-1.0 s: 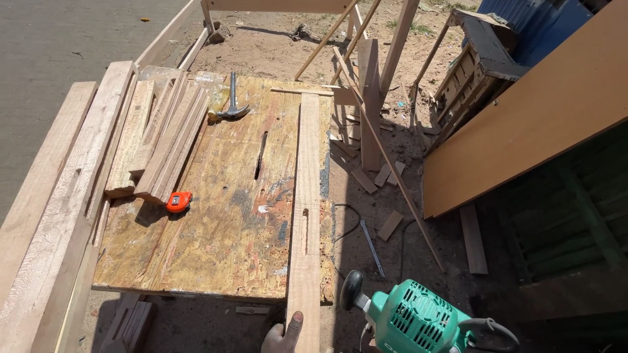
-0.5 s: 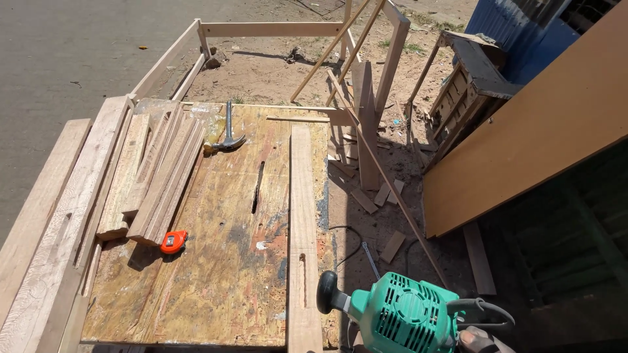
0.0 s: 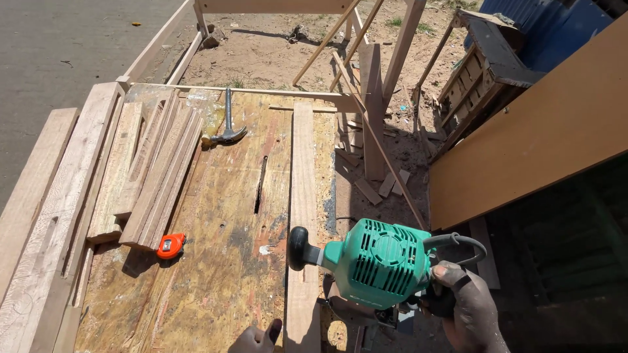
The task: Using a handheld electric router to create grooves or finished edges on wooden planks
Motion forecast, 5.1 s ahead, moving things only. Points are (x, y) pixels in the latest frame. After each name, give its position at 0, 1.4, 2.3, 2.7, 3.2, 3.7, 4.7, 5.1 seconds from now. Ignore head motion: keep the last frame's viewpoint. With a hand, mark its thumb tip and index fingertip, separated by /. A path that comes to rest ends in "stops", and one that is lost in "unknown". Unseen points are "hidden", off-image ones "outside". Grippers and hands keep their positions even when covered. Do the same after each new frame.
green electric router: (381, 269) (304, 191) (306, 196) (307, 183) (305, 140) (306, 95) (305, 91) (310, 133)
long wooden plank with a slot: (303, 230) (287, 261) stops
left hand: (271, 297)/(262, 325) (259, 173)/(262, 190) (259, 179)/(263, 198) (261, 164)/(267, 183) (265, 123)/(271, 140) (272, 82)/(277, 97) (268, 76)/(274, 92) (268, 118)/(274, 134)
right hand: (439, 267)/(436, 285) (347, 176)/(346, 193) (351, 179)/(351, 199) (351, 164)/(345, 187) (345, 124)/(339, 145) (339, 84)/(338, 100) (336, 76)/(334, 93) (343, 118)/(341, 136)

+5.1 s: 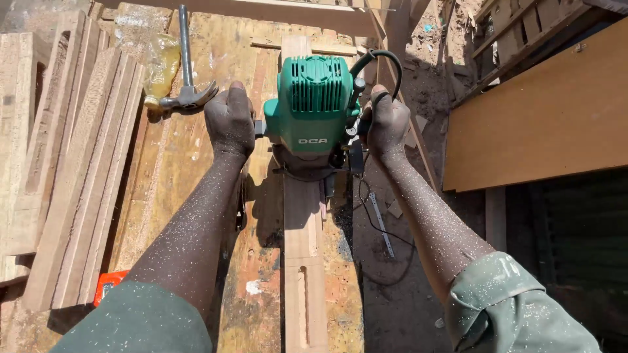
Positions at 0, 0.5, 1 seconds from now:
green electric router: (312, 113) (320, 232) (315, 168)
left hand: (239, 85)/(250, 112) (234, 202)/(249, 233) (234, 134)/(250, 167)
right hand: (371, 88)/(363, 118) (389, 201)/(376, 228) (379, 137)/(366, 163)

